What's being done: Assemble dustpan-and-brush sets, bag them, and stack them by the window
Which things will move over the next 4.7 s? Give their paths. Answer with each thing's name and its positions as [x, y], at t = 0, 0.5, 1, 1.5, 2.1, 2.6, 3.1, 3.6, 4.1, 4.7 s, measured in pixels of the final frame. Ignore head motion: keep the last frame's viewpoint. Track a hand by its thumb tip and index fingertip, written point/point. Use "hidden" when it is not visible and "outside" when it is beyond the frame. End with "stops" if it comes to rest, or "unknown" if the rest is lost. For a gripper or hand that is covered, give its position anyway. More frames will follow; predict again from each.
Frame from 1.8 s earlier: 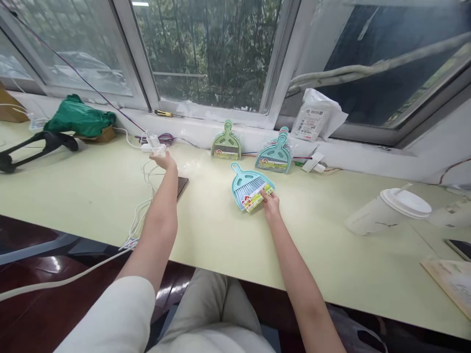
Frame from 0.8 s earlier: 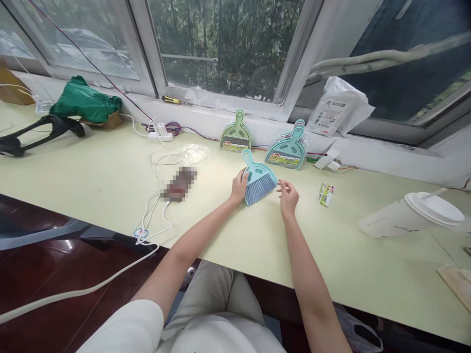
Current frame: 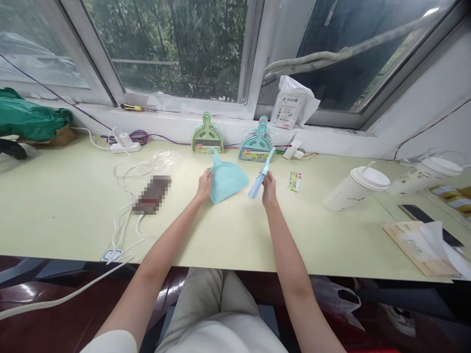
light blue dustpan: [227, 180] [218, 185] [236, 200] [235, 203] [233, 202] [230, 191] [219, 178] [218, 176] [218, 175] [222, 172]
small blue hand brush: [260, 180] [264, 196] [232, 200] [234, 204] [232, 204] [228, 192] [219, 179] [218, 177] [218, 176] [222, 172]
colorful label card: [294, 181] [294, 181] [294, 181] [294, 181] [294, 181] [294, 181] [292, 177] [261, 193] [239, 166] [228, 179]
left hand: [213, 171]/[217, 168] [204, 175]/[203, 177] [220, 184]/[219, 188] [210, 188]/[221, 181] [219, 190]/[221, 191] [214, 179]/[216, 171] [213, 177]/[212, 174] [211, 175]/[211, 174] [212, 172]/[214, 172] [221, 183]/[217, 173]
right hand: [262, 171]/[257, 173] [259, 186]/[262, 188] [230, 187]/[232, 187] [224, 191]/[227, 190] [223, 190]/[227, 192] [225, 181]/[227, 180] [284, 182]/[286, 175] [259, 197]/[256, 193] [239, 173]/[238, 165] [231, 181]/[241, 171]

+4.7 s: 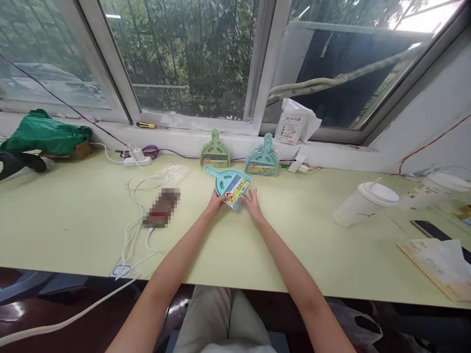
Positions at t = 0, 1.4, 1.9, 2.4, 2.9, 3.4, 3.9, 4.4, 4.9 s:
light blue dustpan: [231, 185] [242, 192] [245, 202] [245, 203] [245, 200] [248, 196] [246, 195] [246, 194] [250, 191]
small blue hand brush: [231, 185] [242, 192] [245, 202] [245, 203] [245, 200] [248, 196] [246, 195] [246, 194] [250, 191]
colorful label card: [237, 192] [249, 196] [253, 205] [253, 206] [251, 206] [254, 204] [253, 202] [254, 198] [256, 199]
clear plastic bag: [171, 176] [212, 191] [224, 191] [216, 187] [224, 181] [227, 178] [229, 181] [236, 183] [244, 188]
left hand: [230, 197]/[226, 186] [205, 187]/[206, 180] [218, 199]/[220, 194] [206, 190]/[210, 187] [223, 192]/[226, 186] [233, 196]/[227, 184] [230, 191]/[230, 184] [237, 198]/[239, 194] [245, 201]/[247, 197]
right hand: [240, 195]/[249, 185] [247, 197]/[250, 192] [253, 210]/[254, 205] [253, 210]/[254, 205] [249, 209]/[252, 205] [249, 206]/[252, 203] [250, 204]/[252, 201] [251, 202]/[259, 196] [252, 200]/[259, 194]

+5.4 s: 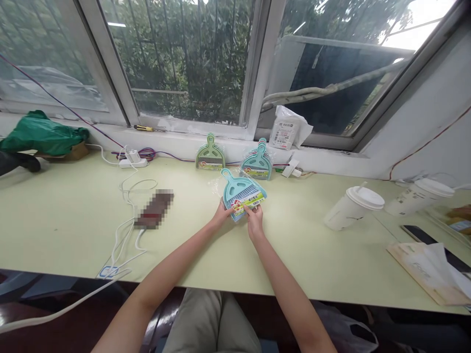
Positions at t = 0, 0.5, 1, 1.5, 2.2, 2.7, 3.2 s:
light blue dustpan: [242, 193] [243, 195] [242, 193] [225, 196] [236, 203] [248, 189] [255, 164]
small blue hand brush: [242, 193] [243, 195] [242, 193] [225, 196] [236, 203] [248, 189] [255, 164]
colorful label card: [247, 203] [247, 203] [246, 203] [225, 202] [237, 210] [247, 196] [253, 172]
clear plastic bag: [238, 191] [240, 194] [242, 195] [225, 199] [236, 204] [248, 189] [255, 164]
left hand: [239, 209]/[232, 196] [244, 213]/[238, 198] [237, 204]/[233, 196] [214, 201]/[218, 198] [227, 207]/[230, 202] [235, 198]/[233, 187] [243, 174]/[240, 163]
right hand: [244, 205]/[251, 198] [245, 205]/[252, 201] [243, 202]/[250, 198] [245, 209]/[241, 200] [250, 206]/[253, 196] [260, 196]/[266, 194] [264, 172]/[270, 168]

